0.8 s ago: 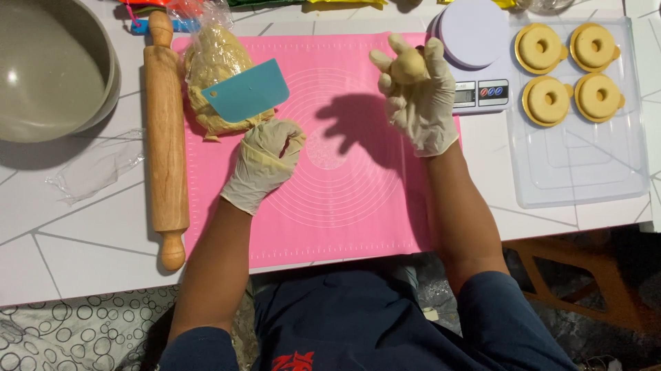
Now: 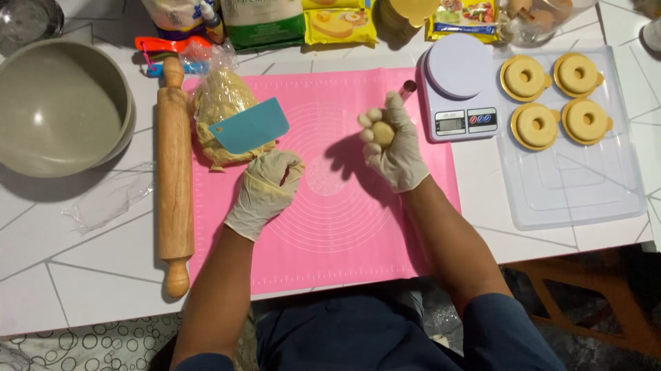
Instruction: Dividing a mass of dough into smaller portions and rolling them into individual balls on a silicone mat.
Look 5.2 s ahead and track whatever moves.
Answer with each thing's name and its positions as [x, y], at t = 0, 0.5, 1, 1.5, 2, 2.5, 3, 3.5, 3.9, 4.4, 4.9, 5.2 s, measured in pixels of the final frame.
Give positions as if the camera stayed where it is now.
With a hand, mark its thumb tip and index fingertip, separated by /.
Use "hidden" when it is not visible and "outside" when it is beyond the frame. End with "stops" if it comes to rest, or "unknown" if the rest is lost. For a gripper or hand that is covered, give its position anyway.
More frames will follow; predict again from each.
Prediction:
small round dough ball: [382, 133] [380, 131] [380, 134] [367, 120] [373, 136] [354, 128] [367, 137] [369, 142] [368, 143] [363, 142] [358, 122] [373, 137]
right hand: [394, 96]/[374, 111] [391, 97]/[366, 108] [388, 103]/[359, 102] [388, 108]/[356, 95] [384, 96]/[362, 108] [376, 110]/[347, 101] [386, 103]/[356, 109] [378, 101]/[360, 117] [379, 105]/[356, 118] [366, 114]/[348, 120] [369, 112]/[352, 100] [384, 100]/[357, 108]

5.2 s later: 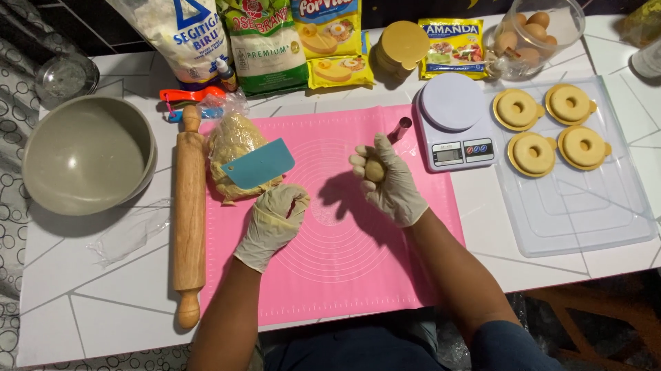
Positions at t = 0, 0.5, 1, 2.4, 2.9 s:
small round dough ball: [374, 170] [366, 176] [376, 163] [360, 164] [367, 175]
right hand: [382, 136]/[358, 144] [382, 140]/[348, 158] [387, 138]/[356, 141] [381, 131]/[354, 136] [374, 137]/[360, 159]

